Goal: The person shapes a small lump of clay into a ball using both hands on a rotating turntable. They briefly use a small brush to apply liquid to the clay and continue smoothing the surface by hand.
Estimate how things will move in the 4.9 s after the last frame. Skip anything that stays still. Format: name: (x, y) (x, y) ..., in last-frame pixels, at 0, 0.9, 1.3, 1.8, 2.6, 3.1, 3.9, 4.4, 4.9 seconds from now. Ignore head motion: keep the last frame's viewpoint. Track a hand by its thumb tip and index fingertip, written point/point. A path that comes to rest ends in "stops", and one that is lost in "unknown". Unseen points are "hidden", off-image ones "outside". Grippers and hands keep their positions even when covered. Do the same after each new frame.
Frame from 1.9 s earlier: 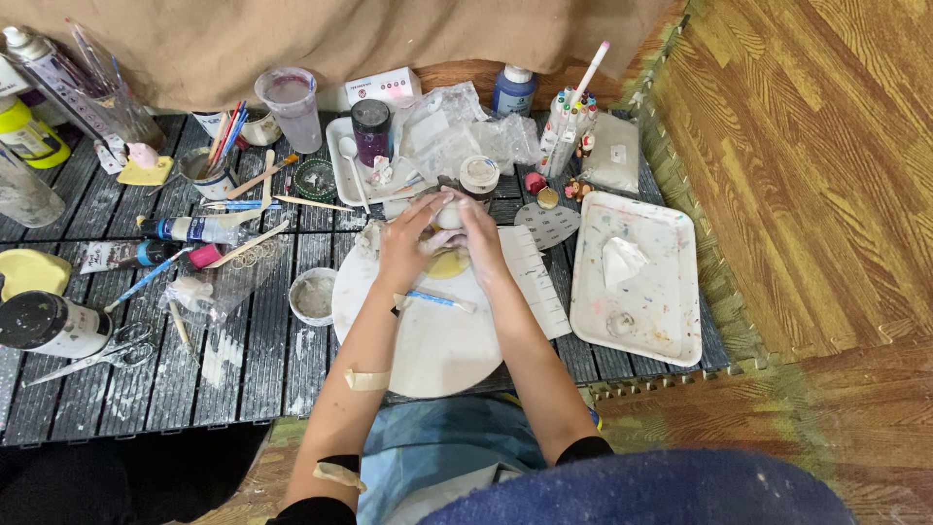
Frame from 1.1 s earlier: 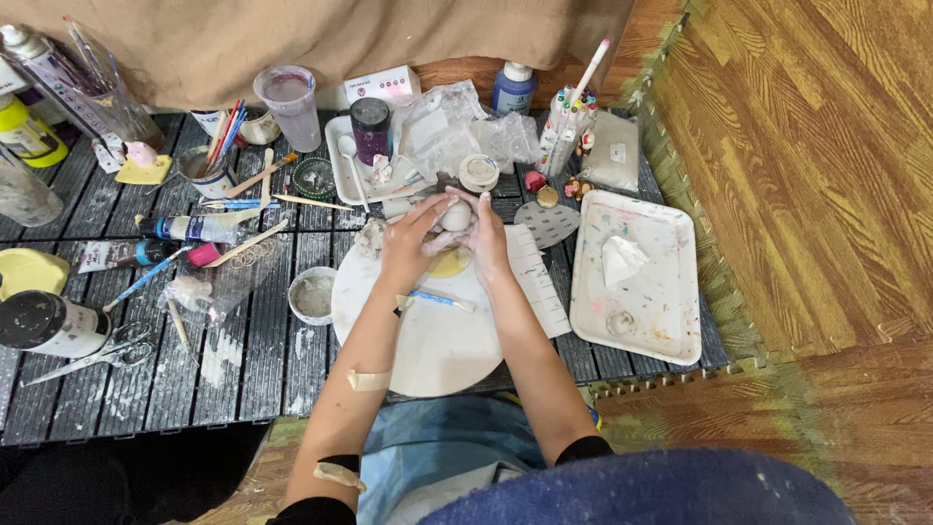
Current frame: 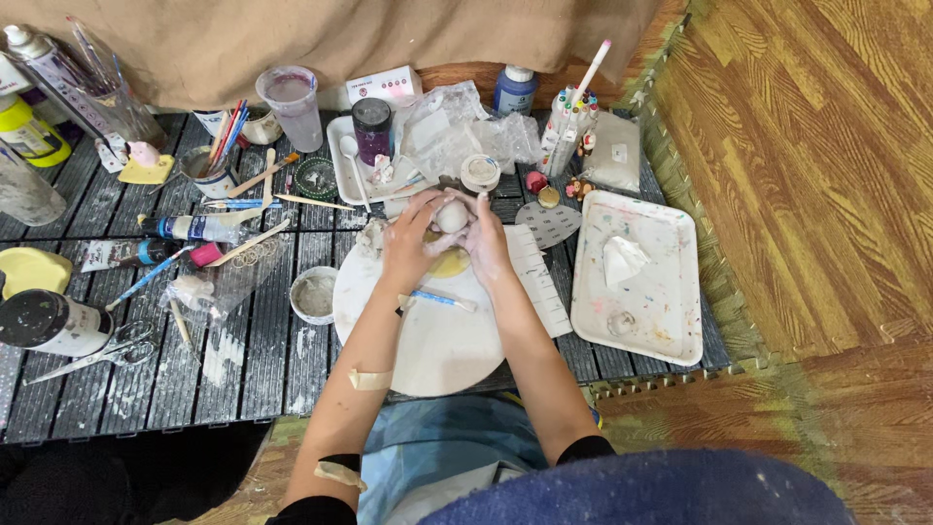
right hand: (484, 197)/(450, 194) (471, 202)/(469, 184) (476, 200)/(459, 185) (463, 206)/(455, 187) (466, 205)/(458, 190) (483, 195)/(463, 194) (470, 196)/(462, 198) (450, 214)/(456, 188) (448, 220)/(456, 190)

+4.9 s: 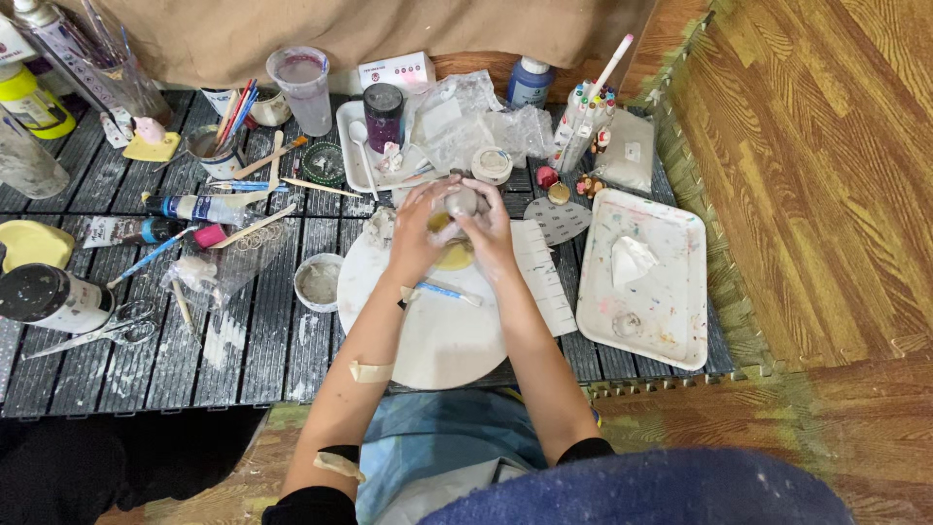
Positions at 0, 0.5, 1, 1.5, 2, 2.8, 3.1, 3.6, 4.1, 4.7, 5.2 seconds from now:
gray clay ball: (461, 201) (468, 212) (462, 210) (458, 204) (460, 209) (436, 200) (444, 202) (458, 205) (460, 208) (460, 201) (459, 201)
left hand: (465, 225)/(456, 184) (469, 234)/(466, 194) (469, 230)/(459, 191) (464, 225)/(455, 185) (463, 228)/(459, 191) (453, 208)/(437, 178) (467, 220)/(437, 188) (470, 227)/(462, 190) (471, 232)/(461, 192) (471, 240)/(457, 189) (470, 223)/(454, 185)
right hand: (457, 213)/(466, 183) (475, 196)/(479, 203) (475, 199)/(468, 193) (470, 201)/(462, 183) (472, 202)/(462, 188) (476, 201)/(457, 186) (476, 197)/(452, 188) (474, 199)/(460, 182) (473, 199)/(460, 177) (471, 201)/(462, 175) (477, 196)/(460, 173)

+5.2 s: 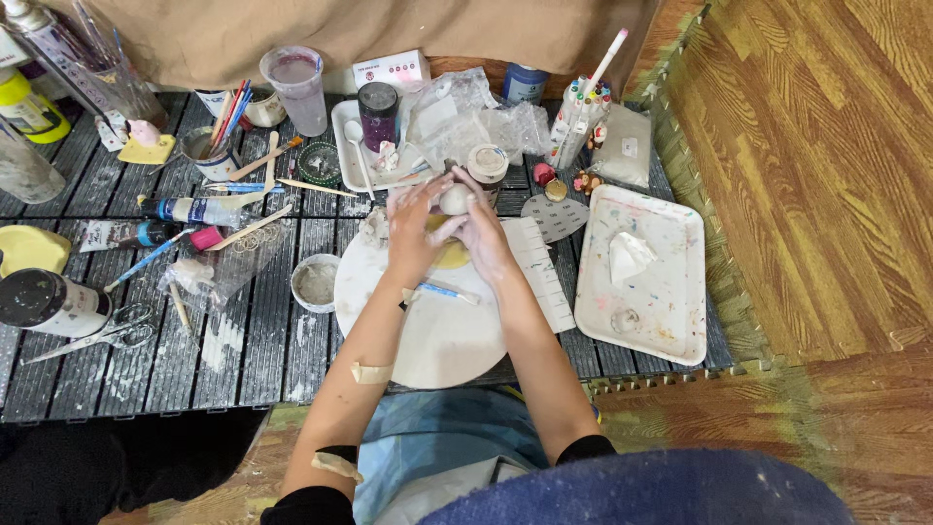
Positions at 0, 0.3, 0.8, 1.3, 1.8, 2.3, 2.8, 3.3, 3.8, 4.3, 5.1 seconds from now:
right hand: (473, 195)/(456, 172) (451, 214)/(455, 178) (461, 202)/(452, 180) (468, 199)/(452, 183) (474, 196)/(444, 196) (453, 214)/(445, 190) (467, 203)/(446, 187) (468, 205)/(447, 193) (469, 213)/(464, 174) (458, 214)/(462, 184) (475, 197)/(461, 191)

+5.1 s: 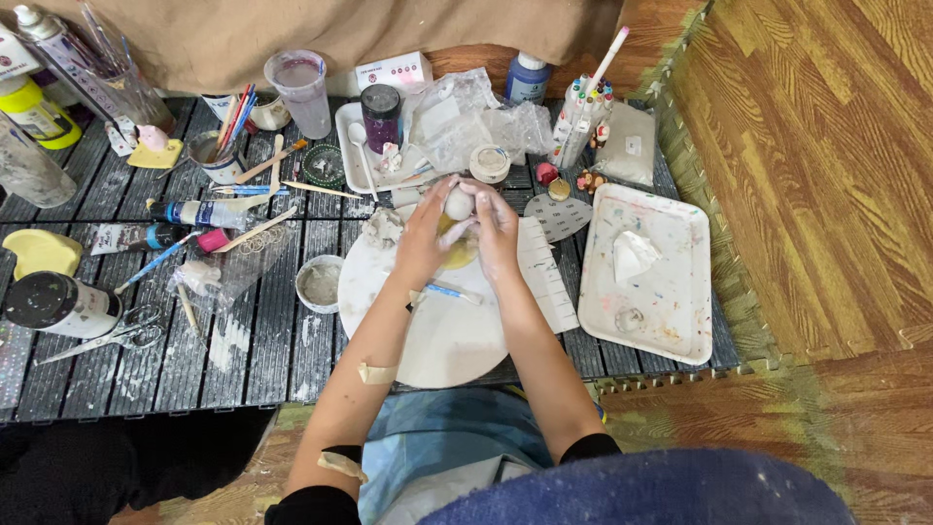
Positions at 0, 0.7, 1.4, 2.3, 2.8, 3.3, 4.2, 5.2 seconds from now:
gray clay ball: (459, 203) (458, 205) (359, 283) (359, 289) (363, 290) (372, 281) (375, 269) (375, 264)
rough gray clay lump: (383, 227) (383, 227) (357, 245) (368, 238) (375, 232) (391, 226) (402, 220) (402, 214)
left hand: (466, 228)/(452, 179) (466, 230)/(454, 186) (378, 292)/(347, 265) (380, 300)/(345, 269) (385, 304)/(353, 275) (393, 297)/(364, 264) (411, 314)/(388, 288) (392, 311)/(373, 283)
right hand: (478, 197)/(464, 191) (464, 206)/(463, 192) (395, 256)/(378, 222) (394, 244)/(395, 228) (406, 246)/(400, 234) (409, 247)/(409, 226) (426, 232)/(420, 220) (420, 232)/(411, 222)

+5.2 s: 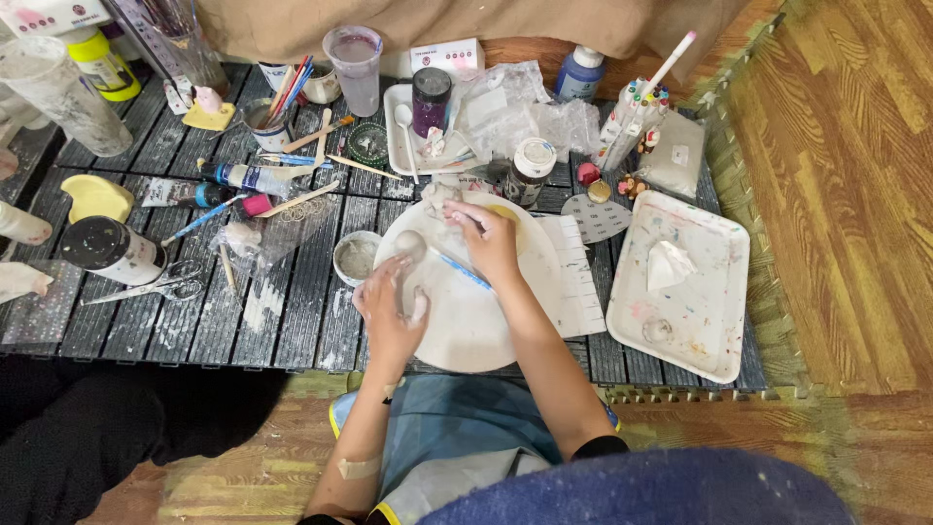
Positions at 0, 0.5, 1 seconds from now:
left hand: (421, 293)/(406, 264) (411, 293)/(388, 255) (409, 296)/(395, 258)
right hand: (456, 219)/(448, 207) (437, 239)/(431, 219) (422, 261)/(414, 237)

